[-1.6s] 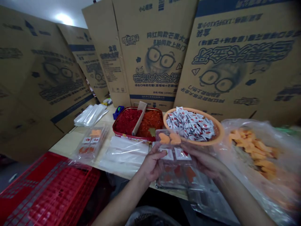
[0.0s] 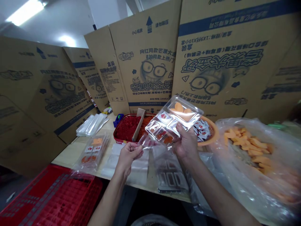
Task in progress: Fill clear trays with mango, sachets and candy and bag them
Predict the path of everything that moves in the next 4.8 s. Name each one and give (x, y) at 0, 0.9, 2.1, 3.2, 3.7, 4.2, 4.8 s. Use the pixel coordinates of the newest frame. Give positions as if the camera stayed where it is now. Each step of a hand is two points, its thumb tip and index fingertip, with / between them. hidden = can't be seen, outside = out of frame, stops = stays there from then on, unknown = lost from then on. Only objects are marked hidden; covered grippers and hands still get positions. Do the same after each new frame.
clear compartment tray: (173, 122) (156, 147) (137, 178) (106, 172) (92, 150) (95, 148) (95, 148)
clear plastic lid: (173, 122) (156, 147) (137, 178) (110, 171) (93, 150) hidden hidden
clear plastic bag: (158, 157) (151, 175) (134, 180) (106, 172) (91, 153) stops
left hand: (143, 147)/(137, 148) (142, 147)/(143, 148) (127, 150)/(129, 146) (100, 146)/(103, 144) (90, 134)/(91, 136) (94, 130)/(92, 128) (213, 222)/(224, 210)
right hand: (177, 124)/(181, 120) (164, 137)/(163, 138) (142, 147)/(140, 147) (132, 141)/(132, 132) (159, 146)/(159, 145) (200, 153)/(197, 150) (200, 153)/(195, 151)

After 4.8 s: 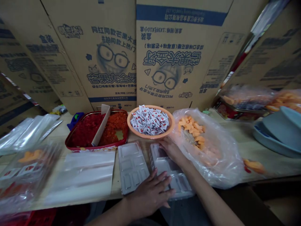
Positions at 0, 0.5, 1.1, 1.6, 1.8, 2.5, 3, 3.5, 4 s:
clear compartment tray: (170, 171) (173, 170) (169, 169) (170, 167) (170, 167) (161, 160) (152, 163) (132, 161) (118, 156)
orange mango piece: hidden hidden hidden (167, 143) (164, 144) (154, 142) (147, 145) (127, 144) (111, 142)
orange mango piece: hidden hidden hidden hidden hidden (189, 126) (157, 146) (136, 143) (119, 139)
left hand: (169, 209)/(177, 193) (169, 210)/(177, 189) (164, 162)/(156, 150) (171, 165)/(162, 147) (169, 165)/(160, 146) (154, 162)/(151, 145) (142, 166)/(143, 147) (124, 164)/(124, 146) (111, 159)/(110, 144)
right hand: (161, 145)/(157, 144) (165, 143)/(161, 140) (202, 136)/(199, 136) (174, 146)/(167, 145) (179, 146)/(169, 143) (192, 129)/(190, 127) (154, 140)/(153, 143) (146, 129)/(145, 131) (142, 128)/(142, 127)

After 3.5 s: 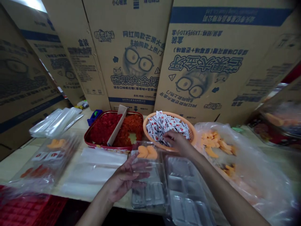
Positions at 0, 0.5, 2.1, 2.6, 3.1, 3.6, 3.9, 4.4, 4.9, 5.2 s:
clear compartment tray: (146, 172) (131, 163) (106, 160) (84, 155) (87, 149) (85, 150) (83, 150) (83, 152) stops
orange mango piece: (142, 152) (126, 146) (98, 147) (72, 146) (76, 142) (74, 142) (74, 142) (73, 143) stops
orange mango piece: (152, 153) (135, 144) (107, 143) (80, 142) (83, 139) (82, 139) (81, 139) (81, 140) stops
white and red sachet: hidden hidden (100, 161) (75, 157) (79, 152) (77, 151) (77, 152) (76, 152) stops
white and red sachet: hidden hidden (114, 152) (88, 148) (90, 144) (89, 143) (88, 143) stops
small orange candy: hidden hidden hidden hidden (103, 145) (97, 153) (84, 154) (81, 163) (79, 164) (78, 165)
left hand: (138, 174)/(139, 152) (125, 166)/(124, 148) (99, 170)/(98, 151) (75, 164)/(72, 149) (79, 158)/(78, 145) (78, 158)/(78, 145) (77, 156)/(79, 145) (76, 155)/(77, 145) (75, 156)/(77, 145) (74, 157)/(75, 147)
right hand: (164, 139)/(161, 140) (157, 135)/(157, 134) (126, 138)/(127, 142) (127, 144)/(125, 144) (105, 145)/(103, 143) (101, 148)/(95, 149) (87, 155)/(80, 155) (82, 159)/(81, 161) (87, 154)/(85, 157) (103, 134)/(103, 135)

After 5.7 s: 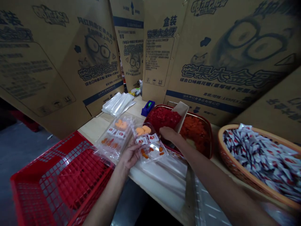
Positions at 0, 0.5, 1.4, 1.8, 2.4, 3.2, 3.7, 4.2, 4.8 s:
clear compartment tray: (149, 143) (149, 143) (154, 163) (165, 178) (179, 200) (232, 210) (260, 212) (298, 215) (294, 211)
clear plastic lid: hidden hidden (218, 209) outside (181, 198) (232, 210) (260, 212) (298, 215) (294, 211)
clear plastic bag: (162, 177) (162, 177) (162, 177) (162, 177) (162, 177) (158, 169) (166, 172) (191, 185) outside
orange mango piece: (140, 131) (140, 131) (146, 146) (156, 157) (181, 162) (228, 172) (266, 178) outside outside
orange mango piece: (147, 130) (147, 131) (154, 145) (166, 158) (193, 167) (249, 186) (297, 199) outside outside
white and red sachet: (142, 141) (142, 141) (146, 160) (155, 174) (167, 188) (216, 190) (246, 188) (278, 190) (277, 187)
white and red sachet: (153, 137) (154, 138) (159, 158) (171, 175) (197, 188) (252, 216) (287, 223) outside outside
small orange candy: (144, 154) (145, 154) (146, 180) (154, 197) (167, 220) (207, 214) (225, 203) (247, 198) (246, 194)
small orange candy: (161, 151) (162, 152) (169, 179) (180, 203) outside outside outside outside outside
small red candy: hidden (154, 155) (159, 183) (168, 205) outside outside outside outside (259, 220)
left hand: (142, 144)/(139, 135) (142, 144)/(141, 134) (144, 165)/(142, 148) (151, 170)/(151, 157) (169, 192)/(164, 167) (164, 165)/(167, 161) (164, 164)/(165, 166) (188, 179)/(185, 178) (213, 207)/(188, 177)
right hand: (163, 136)/(161, 137) (160, 145)/(156, 146) (217, 169)/(212, 160) (214, 159)/(206, 167) (163, 144)/(167, 144) (254, 204)/(249, 196) (298, 217)/(298, 210) outside outside

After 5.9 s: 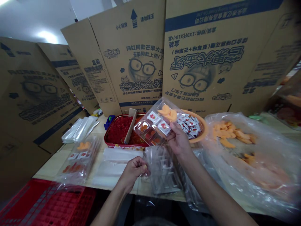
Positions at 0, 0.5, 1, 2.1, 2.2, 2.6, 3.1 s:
clear compartment tray: (157, 122) (161, 123) (162, 126) (164, 150) (159, 151) (150, 161) (123, 192)
clear plastic lid: (157, 122) (161, 123) (162, 126) (164, 150) (159, 151) (150, 161) (123, 192)
clear plastic bag: (158, 176) (159, 177) (159, 178) (158, 171) (162, 171) (150, 182) (122, 194)
orange mango piece: (165, 110) (170, 112) (170, 115) (161, 131) (156, 135) (144, 143) (122, 174)
orange mango piece: (173, 116) (177, 117) (177, 121) (170, 132) (166, 137) (153, 142) (131, 174)
white and red sachet: (154, 117) (158, 118) (158, 121) (156, 146) (152, 151) (142, 160) (116, 195)
white and red sachet: (164, 127) (167, 128) (168, 132) (170, 149) (166, 153) (157, 160) (131, 194)
small orange candy: (143, 127) (147, 127) (146, 133) (156, 162) (152, 166) (142, 179) hidden
small orange candy: hidden hidden hidden (175, 170) (171, 172) (161, 181) hidden
small red candy: hidden hidden hidden (165, 169) (162, 172) (152, 183) hidden
left hand: (148, 165)/(144, 167) (150, 167)/(143, 168) (146, 162)/(139, 164) (148, 154)/(145, 151) (147, 152)/(144, 150) (136, 149)/(138, 148) (115, 157)/(119, 153)
right hand: (169, 123)/(170, 118) (173, 124)/(174, 121) (174, 128)/(175, 125) (174, 143)/(172, 138) (170, 148)/(169, 143) (157, 142)/(158, 130) (128, 159)/(129, 161)

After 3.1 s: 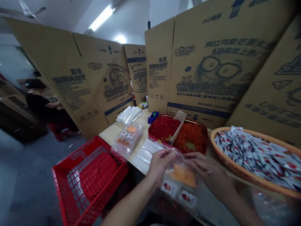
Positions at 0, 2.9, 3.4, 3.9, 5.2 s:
stack of bagged trays: (128, 139) (98, 155) (103, 161) (109, 163) (109, 165)
left hand: (175, 152)/(176, 151) (101, 165)/(95, 157) unknown
right hand: (190, 162)/(185, 164) (107, 163)/(105, 142) (112, 167)/(109, 148) (117, 168)/(118, 149) (130, 158)/(125, 154)

